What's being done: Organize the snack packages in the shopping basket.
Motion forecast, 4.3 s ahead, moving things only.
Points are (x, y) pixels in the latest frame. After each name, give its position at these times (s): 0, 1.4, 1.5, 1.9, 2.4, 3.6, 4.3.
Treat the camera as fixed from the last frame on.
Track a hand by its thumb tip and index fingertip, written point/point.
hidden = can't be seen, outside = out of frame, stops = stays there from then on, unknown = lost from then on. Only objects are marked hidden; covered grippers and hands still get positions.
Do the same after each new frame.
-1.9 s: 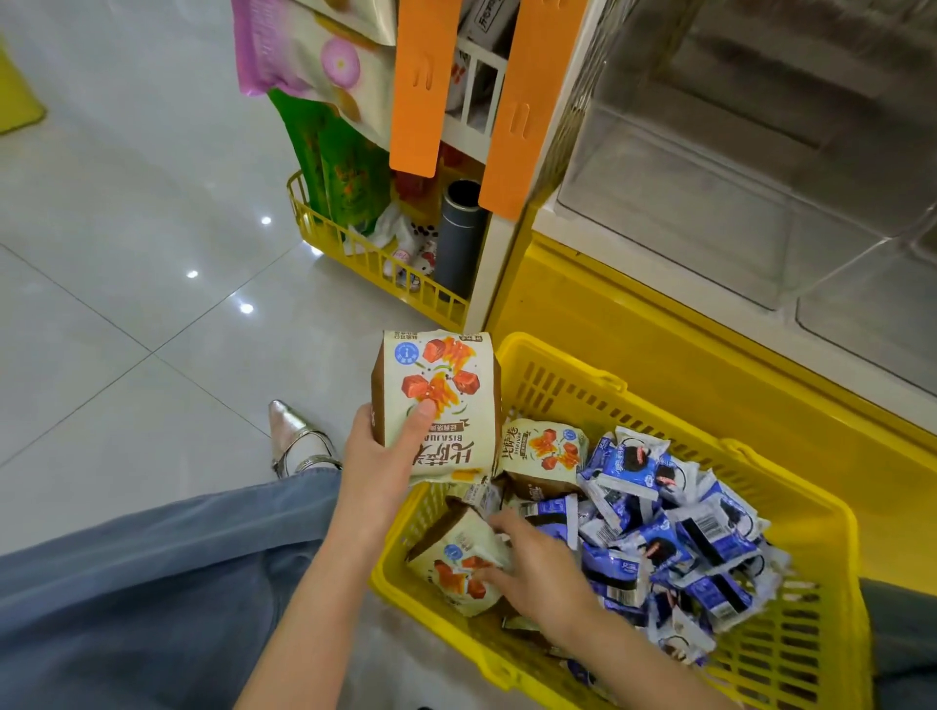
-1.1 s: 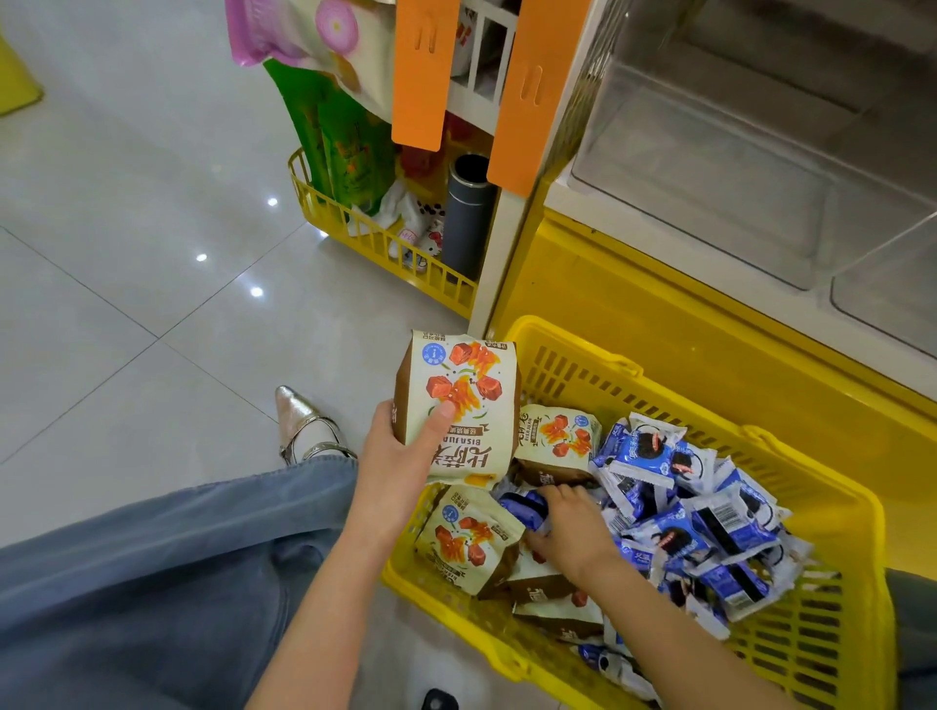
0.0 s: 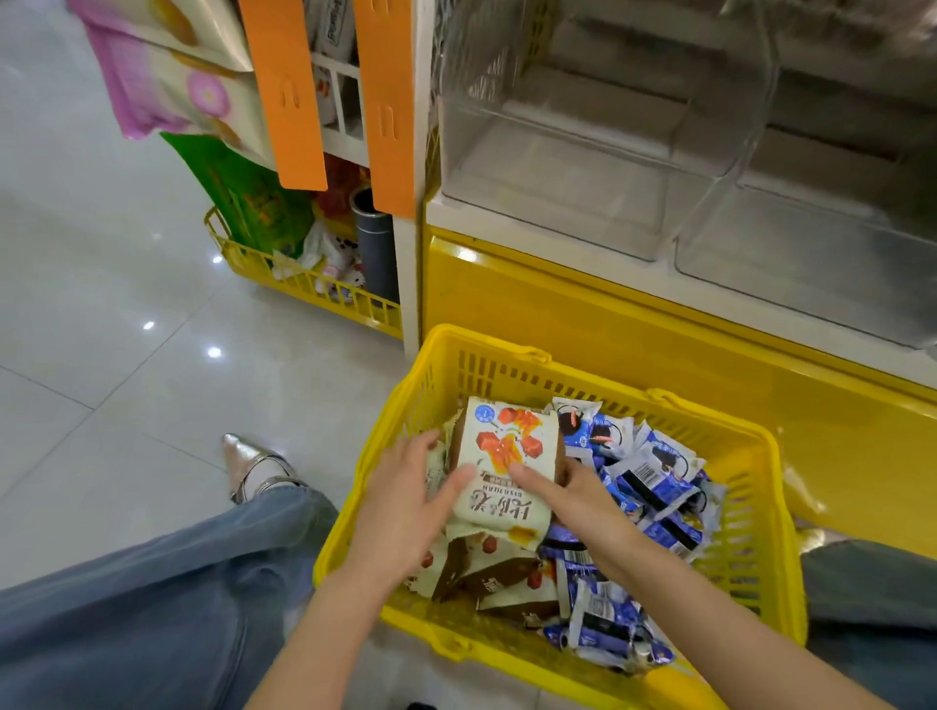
cream and brown pizza roll snack bag: (505, 468) (460, 418) stops
cream and brown pizza roll snack bag: (495, 564) (502, 566) (499, 578) (519, 516) (348, 440) (436, 498) (419, 531)
left hand: (471, 462)/(449, 431) (385, 437)/(387, 445) (386, 437)/(387, 447) (420, 458)/(403, 432) (342, 440)/(329, 424) (422, 468)/(416, 439) (375, 467)/(373, 472)
right hand: (506, 466)/(512, 458) (474, 540)/(494, 520) (484, 549)/(507, 540) (538, 495)/(559, 504) (461, 512)/(470, 482) (462, 492)/(460, 473) (457, 514)/(468, 506)

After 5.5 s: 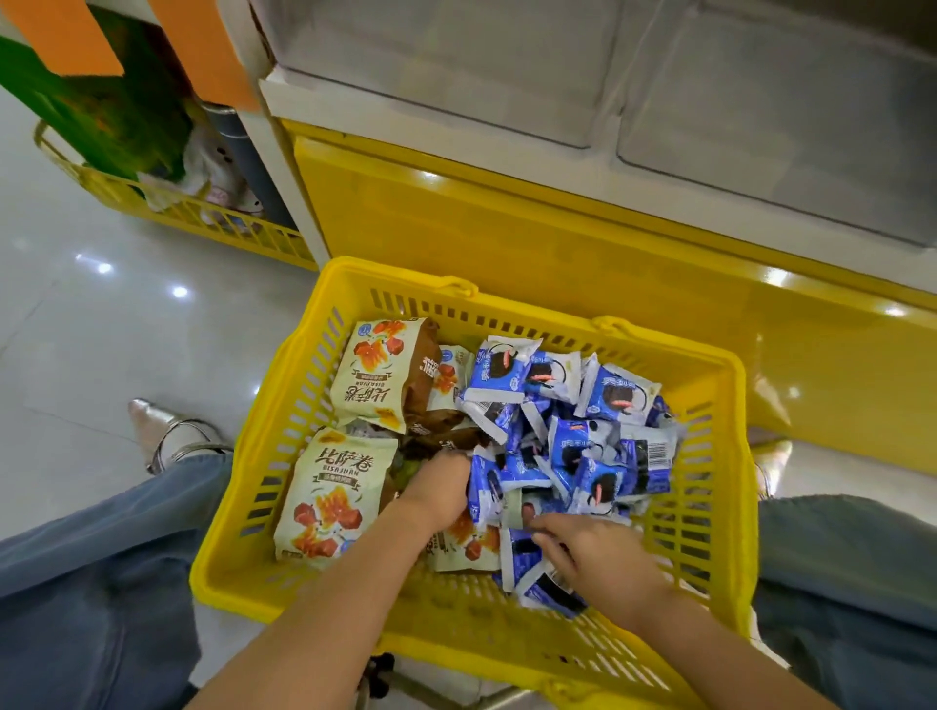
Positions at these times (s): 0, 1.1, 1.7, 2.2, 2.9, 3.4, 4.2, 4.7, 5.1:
cream and brown pizza roll snack bag: (466, 542) (401, 376) (376, 354) stops
bunch of blue and white cookie packets: (568, 454) (549, 495) (549, 495) (550, 484) (552, 488) (563, 490) (551, 497) (555, 507) (562, 504)
left hand: (465, 479)/(473, 472) (254, 406)/(250, 382) (260, 415)/(273, 420) (495, 402)/(479, 354) (549, 391)/(497, 363) (551, 555)/(522, 505) (542, 391)/(500, 365) (575, 400)/(546, 389) (574, 448)/(554, 418)
right hand: (530, 523)/(519, 507) (410, 355)/(438, 353) (448, 342)/(469, 318) (515, 398)/(544, 341) (586, 406)/(593, 381) (566, 525)/(570, 490) (556, 408)/(592, 387) (566, 410)/(577, 392) (558, 463)/(575, 415)

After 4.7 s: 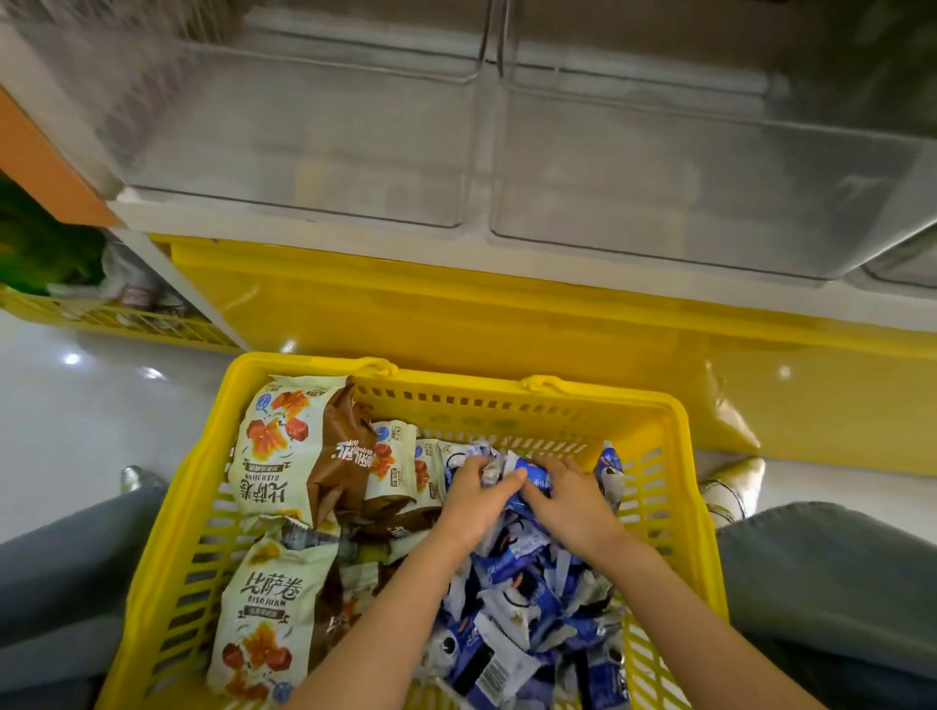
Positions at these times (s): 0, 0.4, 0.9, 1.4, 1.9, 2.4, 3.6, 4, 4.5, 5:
cream and brown pizza roll snack bag: hidden hidden hidden hidden hidden (517, 522) (509, 491) (531, 527) (475, 502) (348, 593)
bunch of blue and white cookie packets: (527, 578) (526, 591) (516, 613) (511, 569) (520, 574) (519, 609) (523, 608) (521, 615) (472, 684) (472, 684)
left hand: (522, 463)/(496, 452) (516, 530)/(496, 493) (527, 598)/(497, 546) (497, 476)/(460, 430) (500, 462)/(473, 439) (513, 547)/(503, 542) (472, 539)/(486, 517) (456, 557)/(477, 537) (474, 514)/(434, 452) (260, 512)/(288, 521)
right hand: (517, 475)/(529, 449) (499, 552)/(517, 487) (533, 541)/(538, 515) (493, 482)/(522, 445) (490, 480)/(497, 447) (487, 620)/(487, 525) (495, 496)/(502, 467) (516, 494)/(527, 483) (501, 466)/(517, 485) (329, 589)/(358, 537)

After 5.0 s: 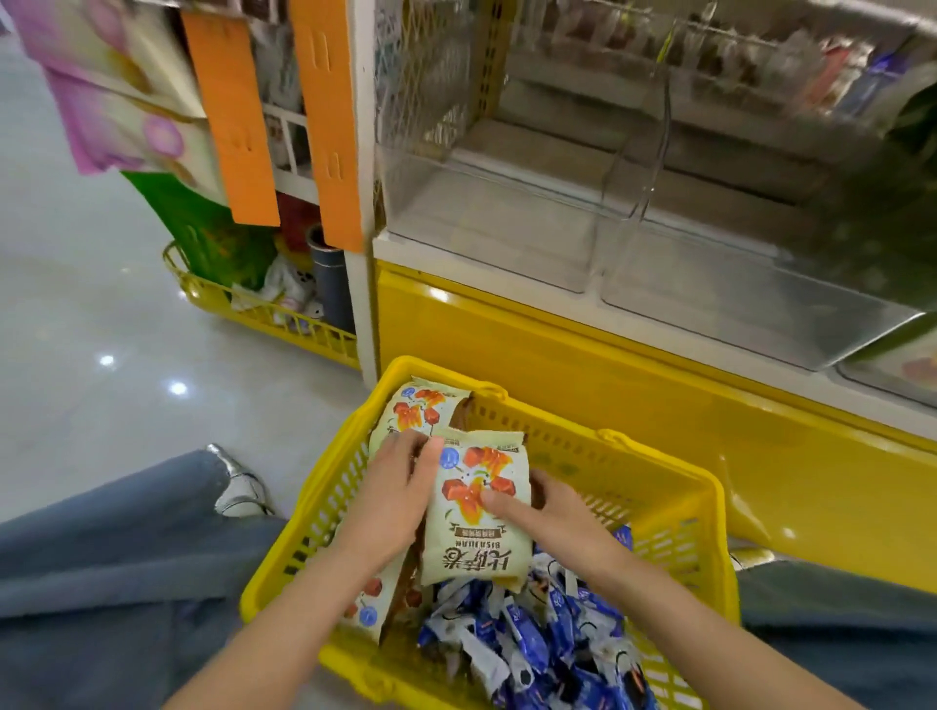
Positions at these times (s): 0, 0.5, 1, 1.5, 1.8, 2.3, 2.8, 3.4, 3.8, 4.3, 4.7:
cream and brown pizza roll snack bag: (477, 505) (357, 559) (350, 554) stops
cream and brown pizza roll snack bag: (508, 520) (508, 520) (508, 520) (508, 520) (508, 520) (508, 520) (508, 520) (517, 521) (564, 487) (498, 468) (452, 395)
bunch of blue and white cookie packets: (542, 637) (542, 637) (526, 597) (560, 610) (560, 614) (554, 611) (549, 622) (556, 626) (563, 628) (550, 592) (550, 592)
left hand: (436, 435)/(439, 454) (318, 491)/(322, 515) (460, 509)/(470, 482) (497, 554)/(477, 546) (511, 563)/(495, 547) (536, 537)/(507, 524) (505, 546)/(482, 502) (499, 584)/(476, 554) (518, 547)/(492, 490) (473, 442)/(462, 432) (331, 440)/(319, 417)
right hand: (477, 490)/(488, 470) (357, 553)/(372, 541) (506, 619)/(503, 557) (585, 551)/(585, 536) (514, 518)/(507, 507) (530, 572)/(520, 579) (516, 536)/(517, 542) (527, 518)/(534, 523) (582, 472)/(584, 474) (549, 434)/(537, 423) (459, 395)/(456, 400)

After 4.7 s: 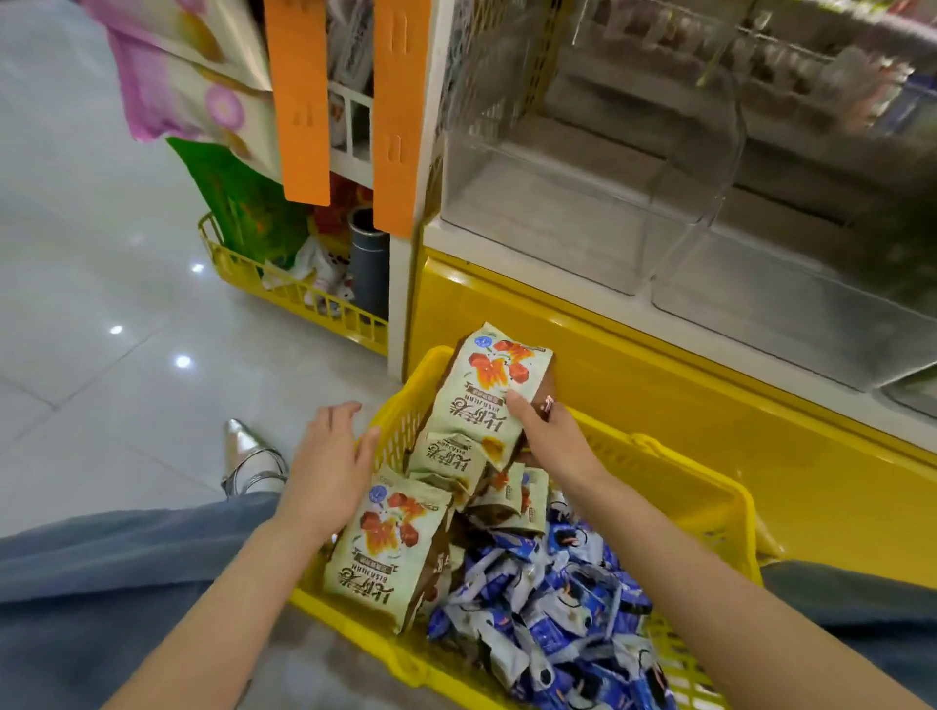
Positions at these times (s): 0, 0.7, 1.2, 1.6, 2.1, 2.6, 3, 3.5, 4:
cream and brown pizza roll snack bag: (388, 546) (385, 563) (416, 561) (397, 520) (367, 492) (397, 544) (362, 543) stops
cream and brown pizza roll snack bag: (495, 388) (463, 417) stops
bunch of blue and white cookie packets: (556, 615) (556, 615) (556, 615) (556, 615) (556, 615) (565, 594) (580, 598) (569, 612) (580, 595)
left hand: (373, 424)/(358, 401) (365, 446)/(367, 468) (391, 455)/(388, 434) (415, 491)/(384, 434) (393, 451)/(365, 418) (395, 501)/(408, 459) (508, 567)/(513, 532) (517, 648)/(498, 591) (507, 569)/(502, 554)
right hand: (505, 389)/(500, 393) (378, 555)/(394, 494) (409, 556)/(440, 510) (477, 501)/(470, 495) (416, 560)/(421, 513) (482, 642)/(491, 568) (530, 623)/(520, 594) (607, 543)/(607, 512) (517, 644)/(525, 590)

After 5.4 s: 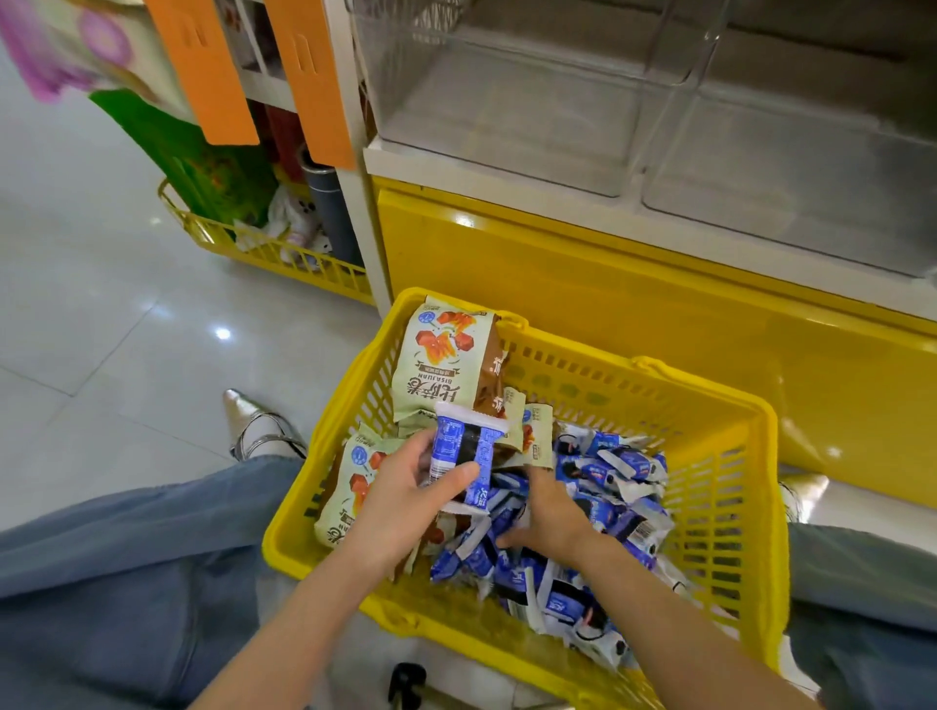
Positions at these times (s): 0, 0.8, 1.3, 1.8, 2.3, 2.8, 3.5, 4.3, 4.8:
small blue and white cookie packet: (466, 457) (485, 479) (432, 452) (423, 454) (556, 448) hidden hidden hidden hidden
bunch of blue and white cookie packets: (578, 534) (573, 549) (595, 524) (586, 520) (589, 559) (585, 524) (596, 522) (587, 524) (602, 544)
left hand: (475, 462)/(470, 432) (494, 491)/(490, 462) (439, 468)/(429, 432) (428, 468)/(418, 431) (561, 447)/(540, 413) (505, 518)/(497, 471) (474, 547)/(467, 545) (494, 443)/(495, 453) (601, 423)/(596, 388)
right hand: (493, 538)/(520, 457) (602, 483)/(600, 431) (468, 580)/(491, 510) (465, 577)/(485, 541) (580, 471)/(604, 467) (548, 554)/(541, 526) (470, 592)/(479, 556) (545, 534)/(544, 517) (627, 443)/(632, 420)

